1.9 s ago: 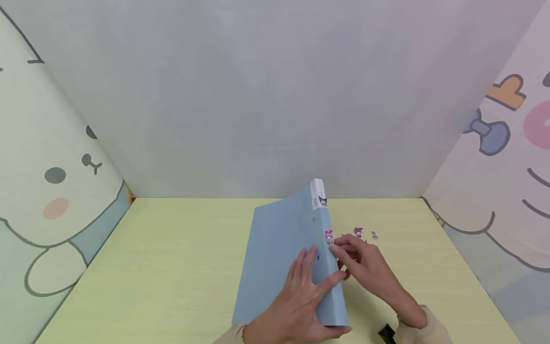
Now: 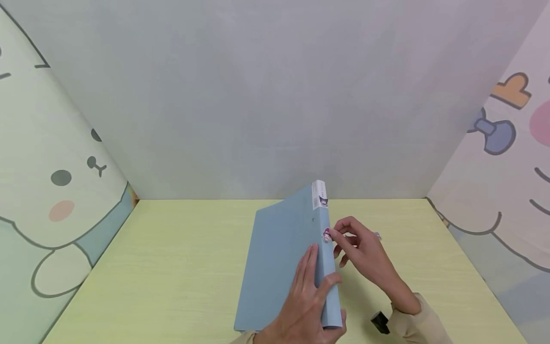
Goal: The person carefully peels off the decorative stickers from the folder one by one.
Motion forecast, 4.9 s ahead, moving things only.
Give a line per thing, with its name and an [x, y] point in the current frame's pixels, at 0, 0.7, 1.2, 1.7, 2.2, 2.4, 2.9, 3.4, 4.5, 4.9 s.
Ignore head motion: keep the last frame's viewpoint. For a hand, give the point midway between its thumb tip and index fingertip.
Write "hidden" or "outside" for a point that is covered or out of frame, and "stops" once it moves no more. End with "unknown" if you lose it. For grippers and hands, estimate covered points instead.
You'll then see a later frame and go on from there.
pink and white bunny sticker: [327, 235] [345, 239] [352, 247] [355, 251] [359, 255] [358, 258] stops
right hand: [334, 237] [353, 240] [360, 249] [362, 250] [365, 256] [364, 258] [364, 263] [366, 261] [356, 245] [349, 236]

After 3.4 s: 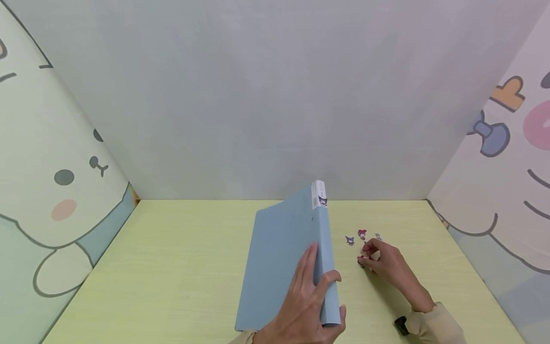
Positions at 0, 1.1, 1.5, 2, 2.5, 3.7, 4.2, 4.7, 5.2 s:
purple and white cartoon sticker: [323, 201] [323, 201] [323, 201] [323, 201] [323, 201] [330, 214] stops
left hand: [347, 297] [346, 297] [347, 300] [350, 303] [352, 306] [355, 311] [353, 304] [346, 303] [340, 299]
right hand: [365, 262] [355, 246] [348, 236] [344, 226] [340, 213] stops

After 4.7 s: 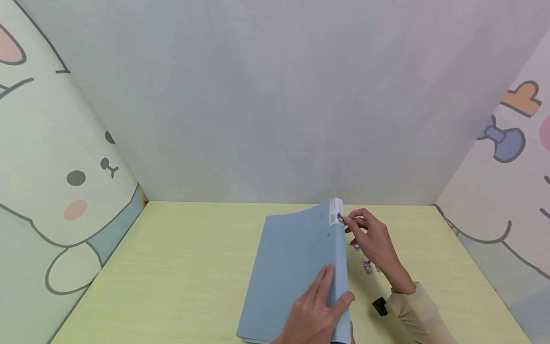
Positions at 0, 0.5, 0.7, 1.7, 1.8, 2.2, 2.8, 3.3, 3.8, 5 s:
light blue folder: [297, 271] [293, 271] [291, 270] [288, 264] [287, 263] [284, 260] [279, 248] [278, 244] [279, 241] [291, 244]
purple and white cartoon sticker: [341, 219] [338, 217] [338, 216] [341, 227] [341, 227] [343, 231] [349, 247] [353, 251] [355, 259] hidden
left hand: [354, 309] [347, 305] [342, 304] [326, 292] [324, 291] [315, 285] [293, 273] [285, 269] [278, 266] [264, 270]
right hand: [350, 224] [348, 221] [347, 220] [350, 233] [351, 235] [351, 237] [356, 249] [360, 254] [361, 263] [320, 256]

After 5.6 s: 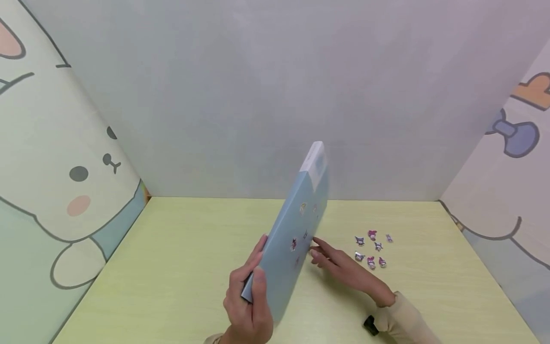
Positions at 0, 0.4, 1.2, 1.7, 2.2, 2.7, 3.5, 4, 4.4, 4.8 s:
light blue folder: [294, 232] [296, 231] [295, 233] [299, 232] [303, 235] [303, 239] [303, 245] [303, 251] [305, 256] [305, 257]
left hand: [258, 267] [257, 267] [247, 255] [251, 249] [263, 235] [259, 238] [269, 253] [274, 264] [277, 270] [279, 273]
right hand: [314, 247] [315, 245] [330, 238] [337, 238] [344, 236] [347, 234] [343, 235] [341, 239] [341, 242] [342, 244]

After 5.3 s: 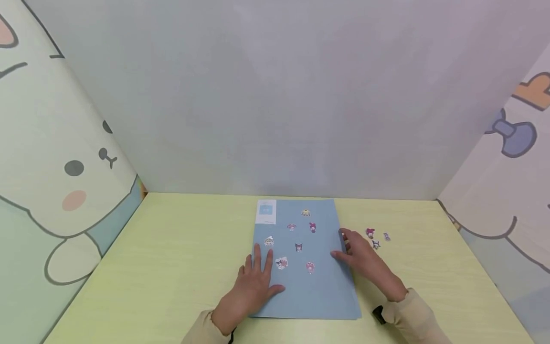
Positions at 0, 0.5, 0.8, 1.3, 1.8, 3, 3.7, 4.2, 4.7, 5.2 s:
right hand: [339, 246] [336, 255] [332, 259] [320, 267] [310, 273] stops

